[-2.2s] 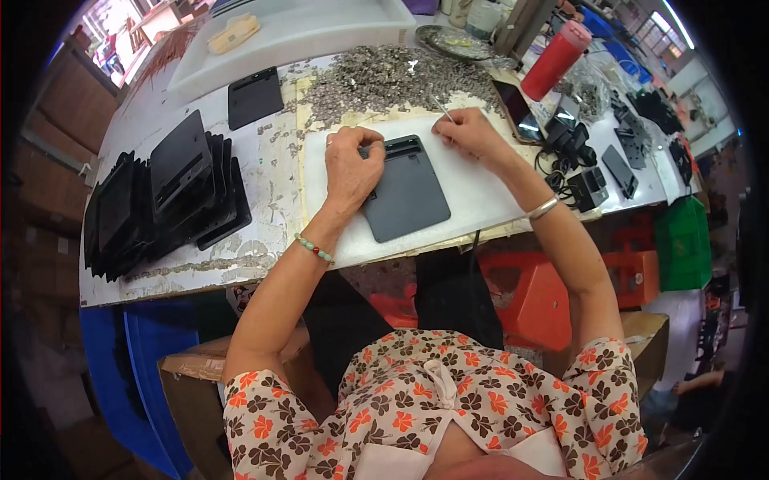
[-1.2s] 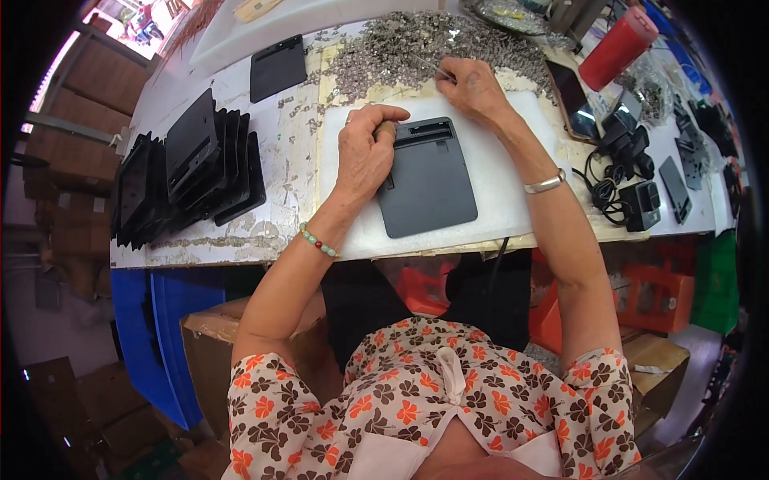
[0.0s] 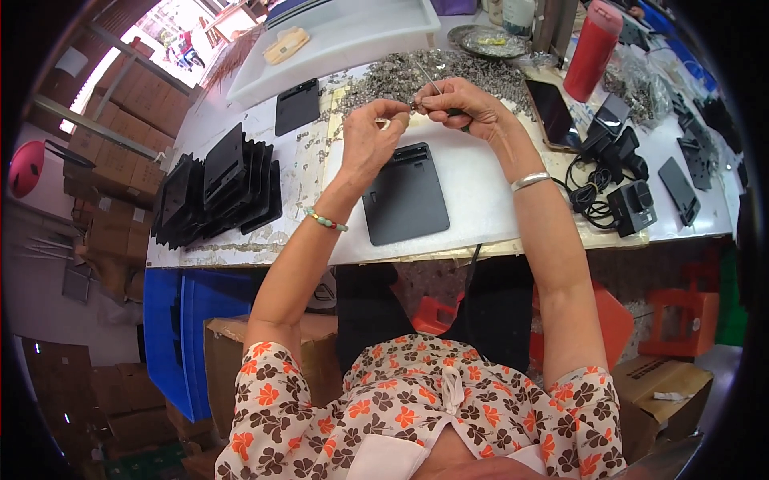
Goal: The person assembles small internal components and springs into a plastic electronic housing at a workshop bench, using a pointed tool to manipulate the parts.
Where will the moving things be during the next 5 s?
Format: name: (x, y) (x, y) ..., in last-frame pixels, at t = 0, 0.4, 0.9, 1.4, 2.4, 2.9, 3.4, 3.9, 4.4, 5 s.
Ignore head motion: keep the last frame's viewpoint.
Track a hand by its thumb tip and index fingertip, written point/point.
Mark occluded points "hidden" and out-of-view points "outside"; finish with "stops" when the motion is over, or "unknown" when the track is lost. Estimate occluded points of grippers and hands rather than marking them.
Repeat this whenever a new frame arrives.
thin pointed tool with green handle: (442, 96) (438, 93) (434, 95) (433, 95) (430, 112) stops
small metal spring part: (413, 106) (412, 102) (411, 105) (412, 98) (409, 118) (423, 156) stops
left hand: (404, 119)/(406, 116) (411, 114)/(404, 110) (409, 115)/(404, 110) (403, 105)/(406, 95) (405, 127)/(401, 122) (416, 162)/(417, 157) stops
right hand: (423, 105)/(417, 104) (421, 99)/(416, 98) (415, 101)/(412, 100) (416, 93)/(418, 105) (408, 109)/(415, 119) (410, 111)/(415, 120) stops

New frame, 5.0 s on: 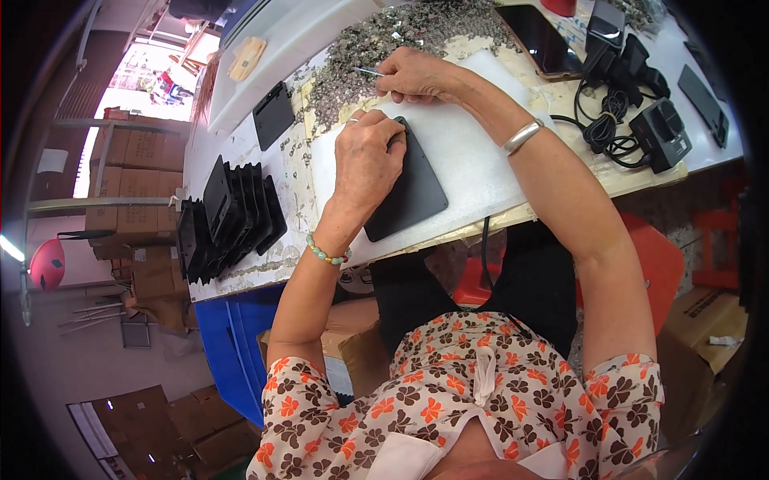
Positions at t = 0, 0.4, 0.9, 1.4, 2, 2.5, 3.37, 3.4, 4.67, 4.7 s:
black plastic housing plate: (405, 182) (405, 183) (400, 181) (399, 183) (404, 185) (414, 186) (396, 180) (402, 181) (413, 168) (413, 170)
thin pointed tool with green handle: (394, 78) (394, 79) (394, 79) (401, 92) (399, 103) (410, 100) hidden hidden (404, 82) (405, 82)
left hand: (398, 139)/(399, 132) (397, 141)/(396, 140) (395, 140)/(396, 130) (396, 139)/(398, 131) (391, 155)/(403, 140) (394, 151)/(408, 132) (387, 152)/(398, 134) (395, 148)/(405, 134) (393, 135)/(392, 116) (393, 136)/(392, 117)
right hand: (378, 91)/(384, 98) (379, 92)/(387, 99) (379, 91)/(386, 98) (391, 120)/(390, 111) (403, 127)/(397, 117) (416, 131)/(405, 119) (386, 113)/(386, 117) (393, 108)/(395, 113) (389, 89)/(395, 91) (389, 90)/(395, 92)

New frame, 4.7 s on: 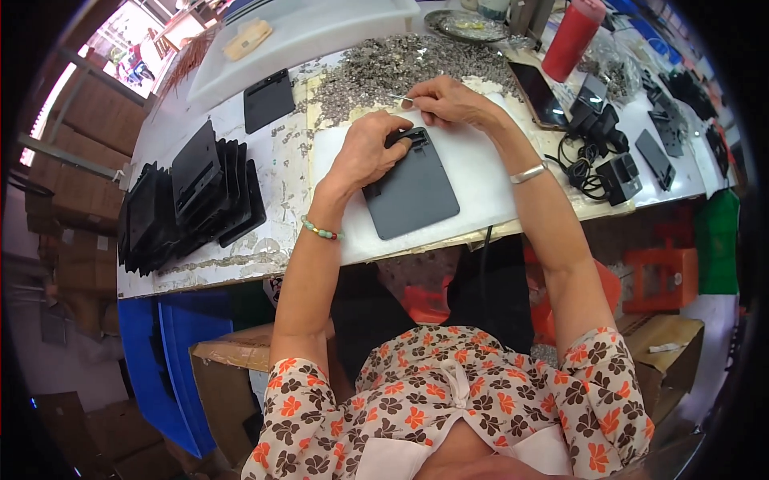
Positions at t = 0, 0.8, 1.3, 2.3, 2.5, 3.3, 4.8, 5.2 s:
black plastic housing plate: (408, 184) (414, 145) (408, 155) (408, 157) (409, 158) (407, 155) (412, 154) (406, 153)
thin pointed tool with green handle: (423, 103) (413, 97) (398, 145) (393, 152) (385, 152) (396, 153) (387, 161) (402, 130)
left hand: (407, 146)/(407, 130) (364, 157)/(362, 150) (366, 161)/(369, 156) (372, 165)/(370, 161) (369, 166)/(369, 159) (370, 165)/(369, 159) (368, 169)/(367, 161) (362, 167)/(364, 158)
right hand: (408, 105)/(408, 109) (414, 106)/(392, 98) (394, 150)/(373, 143) (396, 155)/(378, 151) (396, 153)/(387, 153) (403, 156)/(375, 157) (390, 159)/(372, 156) (393, 149)/(386, 148)

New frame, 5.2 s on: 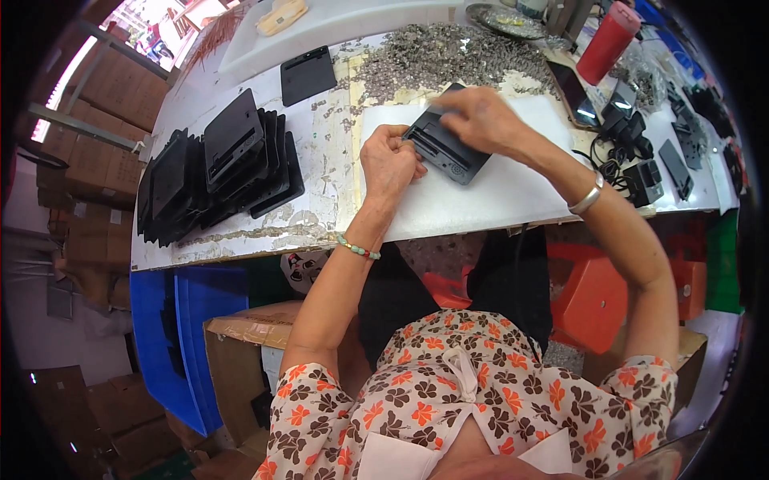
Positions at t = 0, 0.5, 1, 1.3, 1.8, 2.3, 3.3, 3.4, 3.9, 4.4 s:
black plastic housing plate: (453, 136) (476, 116) (468, 164) (466, 168) (464, 168) (457, 171) (471, 171) stops
thin pointed tool with green handle: (452, 113) (540, 105) (483, 216) (487, 129) (456, 84) (457, 99) (402, 101) (403, 101) (432, 104) (484, 87)
left hand: (409, 144)/(411, 136) (404, 139)/(407, 126) (411, 144)/(417, 131) (431, 150)/(423, 139) (426, 151)/(425, 143) (422, 149)/(421, 141) (440, 152)/(436, 147) stops
right hand: (443, 130)/(434, 128) (512, 116)/(519, 112) (489, 213)/(492, 211) (480, 141)/(471, 157) (435, 69)/(425, 84) (433, 71)/(424, 93) (372, 76)/(396, 112) (375, 75)/(401, 113) (403, 84)/(420, 120) (482, 46)/(479, 79)

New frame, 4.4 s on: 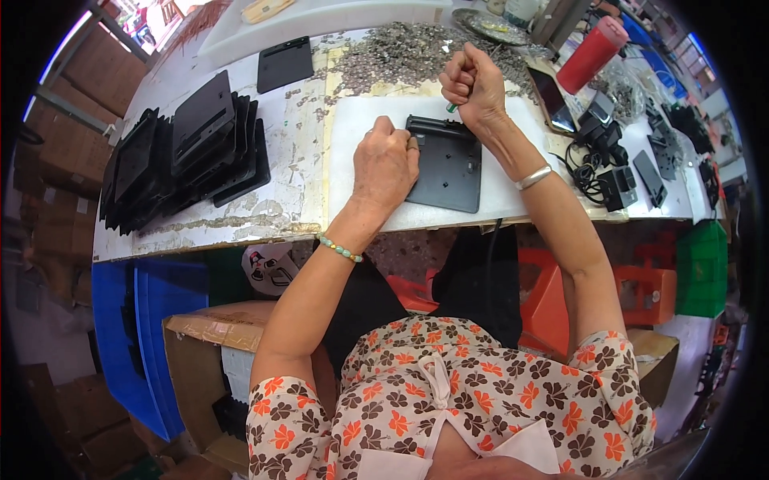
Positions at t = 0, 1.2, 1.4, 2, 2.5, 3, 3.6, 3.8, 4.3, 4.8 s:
black plastic housing plate: (443, 164) (445, 164) (445, 163) (445, 165) (446, 163) (449, 163) (443, 171) (441, 173) (435, 173) (438, 183)
thin pointed tool with green handle: (463, 84) (431, 92) (497, 90) (496, 107) (512, 116) (494, 99) (479, 97) (479, 95) (479, 102) (478, 110)
left hand: (413, 147)/(407, 146) (411, 146)/(424, 127) (411, 146)/(422, 124) (437, 156)/(439, 131) (436, 155)/(441, 130) (425, 161)/(418, 129) (440, 232)/(441, 202) (438, 226)/(449, 188) (441, 230)/(445, 215) (408, 187)/(390, 149)
right hand: (465, 44)/(459, 76) (418, 58)/(419, 96) (496, 47)/(490, 89) (484, 72)/(480, 118) (504, 81)/(501, 120) (480, 83)/(469, 111) (471, 84)/(465, 114) (471, 84)/(465, 114) (453, 92)/(460, 117) (454, 116)/(463, 139)

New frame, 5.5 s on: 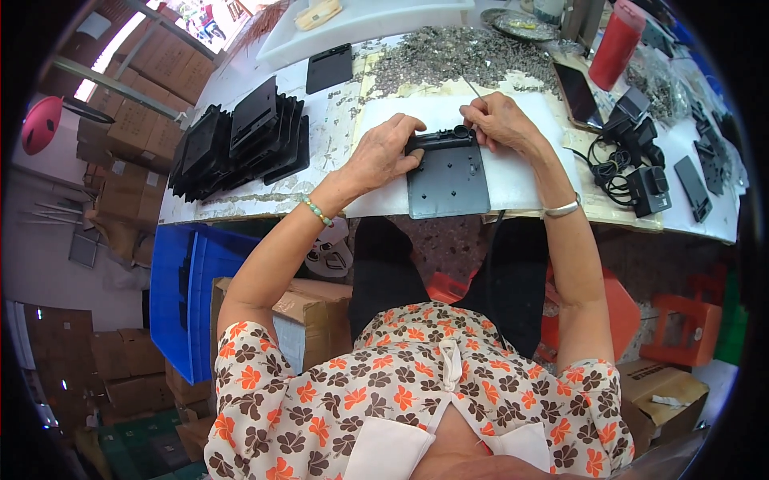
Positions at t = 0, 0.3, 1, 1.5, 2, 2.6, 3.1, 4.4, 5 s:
black plastic housing plate: (447, 173) (437, 171) (240, 115) stops
black plastic housing plate: (329, 68) (329, 68) (329, 68) (329, 68) (328, 70) (332, 50) (439, 137) stops
small metal spring part: hidden hidden hidden hidden hidden hidden hidden (381, 81) (445, 99)
left hand: (417, 156)/(418, 138) (407, 154)/(409, 134) (226, 113)/(225, 101) (261, 74)/(267, 67) (337, 69)/(303, 71) (306, 41)/(303, 45) (407, 130)/(403, 129) (381, 91)/(379, 90) (442, 96)/(443, 105)
right hand: (464, 112)/(472, 131) (460, 111)/(470, 130) (467, 110)/(476, 131) (467, 112)/(477, 132) (462, 114)/(471, 133) (464, 96)/(467, 124) (471, 104)/(474, 105) (474, 106)/(477, 110) (453, 107)/(454, 100)

